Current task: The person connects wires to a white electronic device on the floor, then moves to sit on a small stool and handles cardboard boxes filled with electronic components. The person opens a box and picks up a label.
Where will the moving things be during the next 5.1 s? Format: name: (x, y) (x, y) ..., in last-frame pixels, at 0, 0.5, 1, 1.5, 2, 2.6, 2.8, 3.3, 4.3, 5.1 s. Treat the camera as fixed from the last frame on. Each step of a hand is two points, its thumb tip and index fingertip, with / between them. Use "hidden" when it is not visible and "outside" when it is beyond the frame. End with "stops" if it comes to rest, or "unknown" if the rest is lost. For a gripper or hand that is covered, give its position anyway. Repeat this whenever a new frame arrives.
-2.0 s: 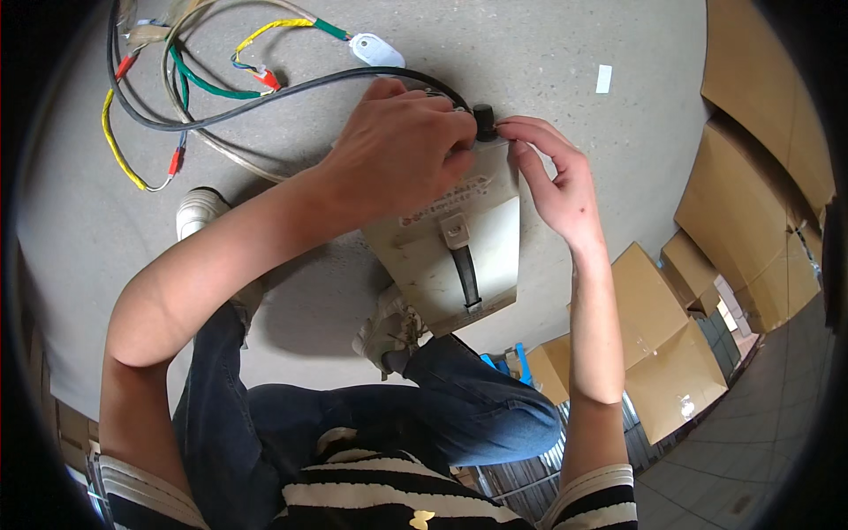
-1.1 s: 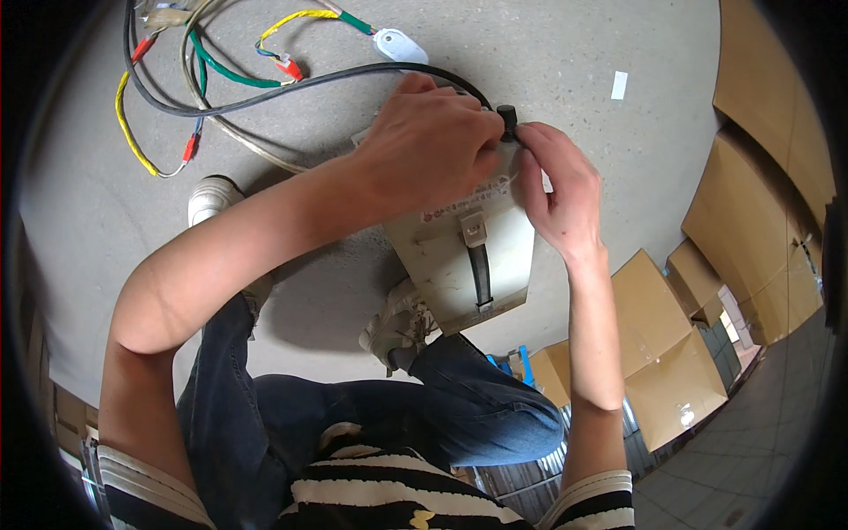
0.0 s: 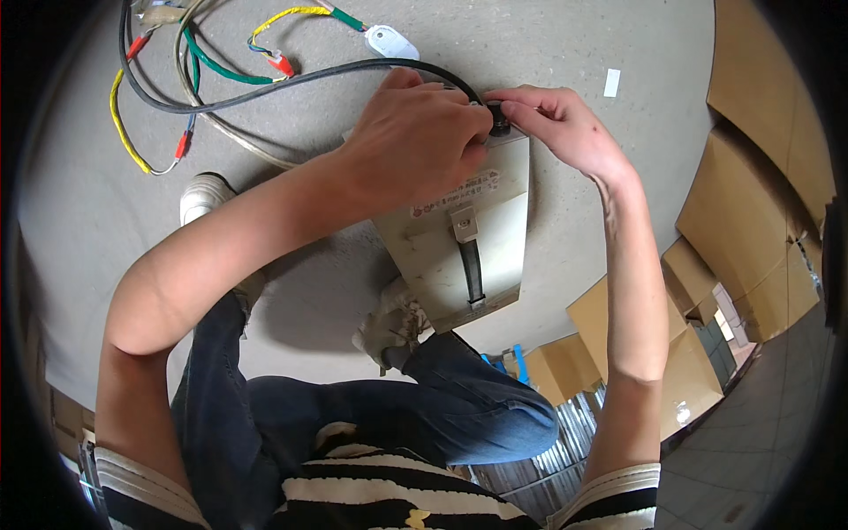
right hand: (505, 108)/(490, 98) (499, 106)/(493, 111) (537, 95)/(513, 98) (525, 104)/(500, 101) (500, 110)/(488, 106) (500, 110)/(487, 109) (500, 110)/(492, 105) (497, 113)/(479, 110) (495, 110)/(498, 106) (495, 113)/(482, 115)

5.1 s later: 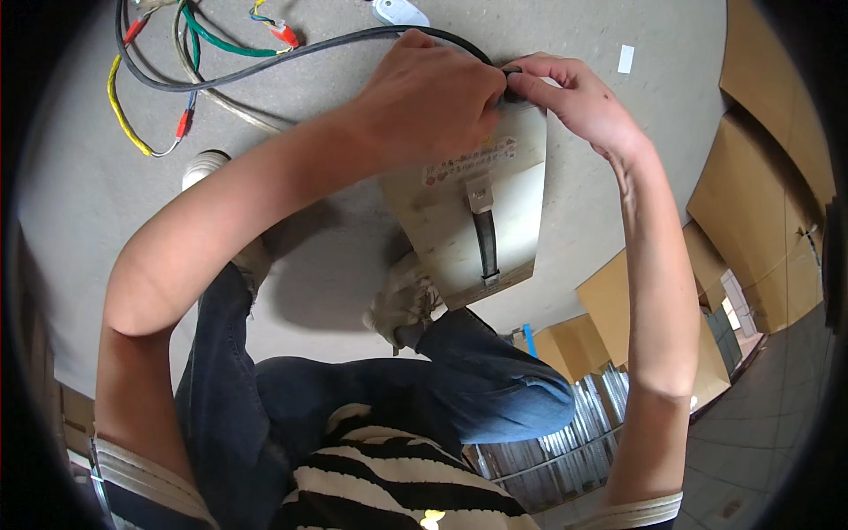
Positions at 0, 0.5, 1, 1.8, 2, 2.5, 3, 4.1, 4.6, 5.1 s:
left hand: (486, 111)/(475, 106) (491, 104)/(475, 101) (476, 77)/(472, 70) (488, 68)/(506, 70) (475, 72)/(500, 70) (478, 72)/(503, 71) (488, 72)/(492, 57) (446, 91)/(440, 87) (441, 101)/(437, 98) (445, 101)/(439, 97)
right hand: (513, 80)/(499, 83) (508, 75)/(508, 70) (528, 180)/(544, 162) (492, 188)/(520, 170) (492, 189)/(519, 171) (494, 189)/(521, 171) (495, 190)/(523, 169) (511, 182)/(531, 166) stops

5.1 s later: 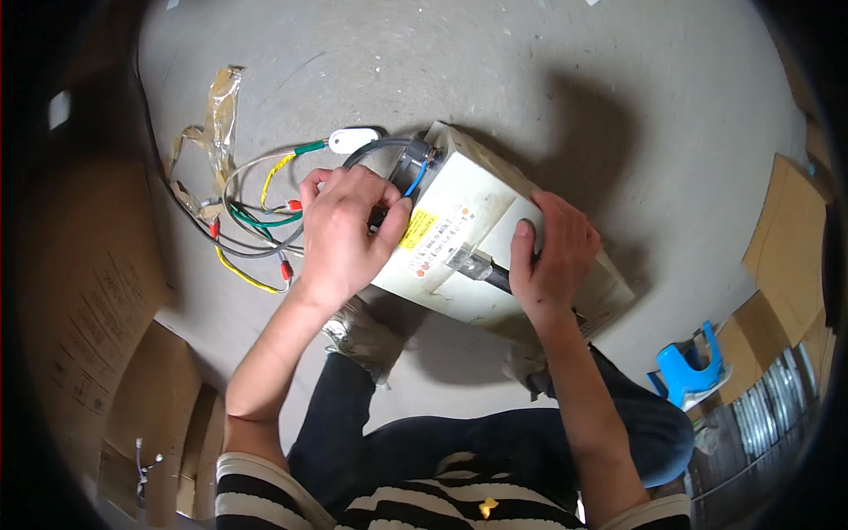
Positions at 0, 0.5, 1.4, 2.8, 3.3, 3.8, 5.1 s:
left hand: (398, 204)/(389, 205) (407, 211)/(400, 208) (415, 198)/(405, 197) (348, 527)/(341, 529) outside outside (773, 425)/(775, 419)
right hand: (523, 226)/(539, 196) (452, 132)/(450, 128) (439, 142)/(451, 130) unknown

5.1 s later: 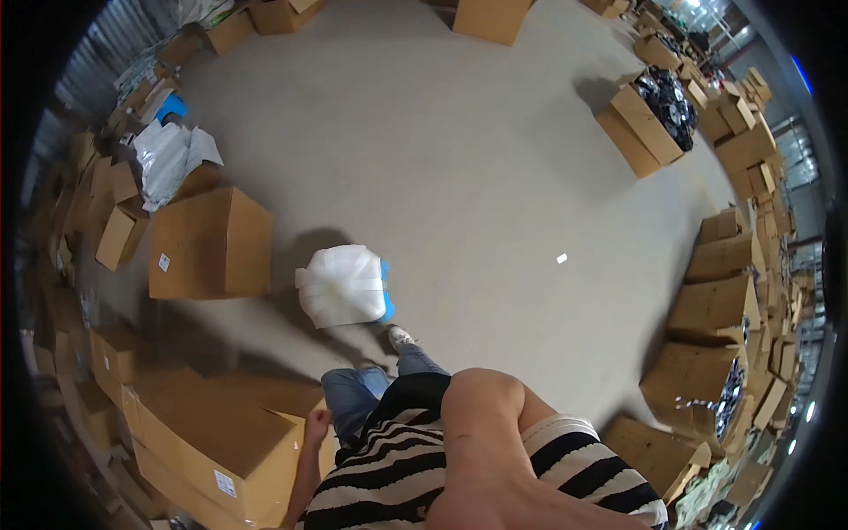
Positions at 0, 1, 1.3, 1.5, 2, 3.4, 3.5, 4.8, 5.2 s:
left hand: (329, 410)/(332, 415) (322, 332)/(318, 334) (311, 303)/(308, 308) (291, 283)/(287, 283) (395, 157)/(391, 164) (460, 170)/(454, 174) (456, 165)/(450, 169) (620, 261)/(615, 259) (646, 303)/(642, 299)
right hand: outside outside outside outside (87, 137)/(151, 31) (747, 126)/(727, 84) (746, 123)/(726, 84) (653, 352)/(641, 351) (661, 374)/(650, 372)

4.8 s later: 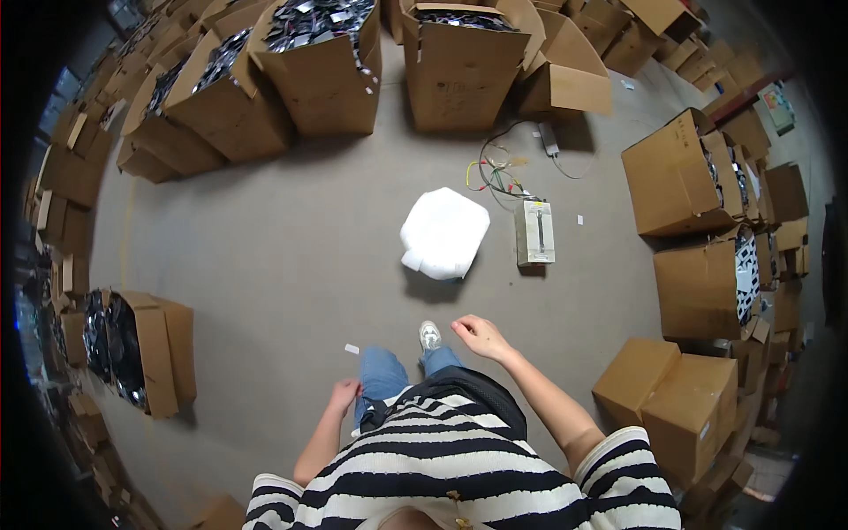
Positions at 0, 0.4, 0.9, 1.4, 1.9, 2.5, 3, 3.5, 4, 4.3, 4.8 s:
large empty cardboard box: (562, 74) (562, 74) (562, 74) (562, 74) (562, 74) (558, 75) (571, 55) (629, 69) (612, 23) outside (295, 48)
left hand: (357, 383)/(362, 389) (344, 291)/(345, 300) (357, 192)/(355, 199) (380, 191)/(377, 200) (431, 202)/(430, 213) (456, 227)/(453, 243) (462, 217)/(452, 234) (552, 99)/(558, 121) (540, 101)/(548, 109) (419, 58)/(426, 57) (253, 208)/(255, 194)
right hand: (451, 325)/(453, 327) (442, 253)/(444, 261) (437, 203)/(438, 214) (506, 148)/(505, 152) (543, 81)/(549, 74) (546, 84)/(551, 84) (592, 30)/(596, 35) (685, 13)/(686, 19) unknown

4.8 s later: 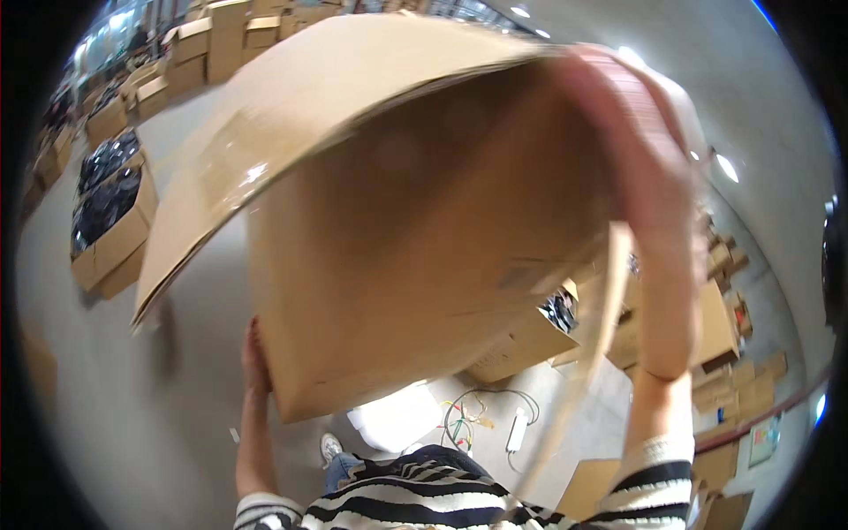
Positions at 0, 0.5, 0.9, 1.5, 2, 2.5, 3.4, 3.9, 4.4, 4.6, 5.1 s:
large empty cardboard box: (398, 225) (283, 311) (220, 401) (210, 402) (214, 399) (233, 382) (296, 347) stops
left hand: (249, 328)/(262, 313) (183, 424)/(180, 422) (178, 500)/(184, 507) (301, 405)/(286, 410) (305, 421)/(300, 421) (277, 464)/(270, 464) (326, 440)/(326, 445) (391, 462)/(383, 465) (390, 425)/(381, 425) (385, 396)/(376, 399) (414, 400)/(411, 394)
right hand: (559, 74)/(553, 114) (266, 362)/(273, 351) (385, 457)/(387, 457) (427, 465)/(430, 469) (435, 474)/(438, 479) (429, 474)/(432, 479) (433, 482)/(428, 486) (451, 484)/(443, 486) (639, 479)/(646, 476) (649, 427)/(663, 430) (482, 409)/(485, 405)

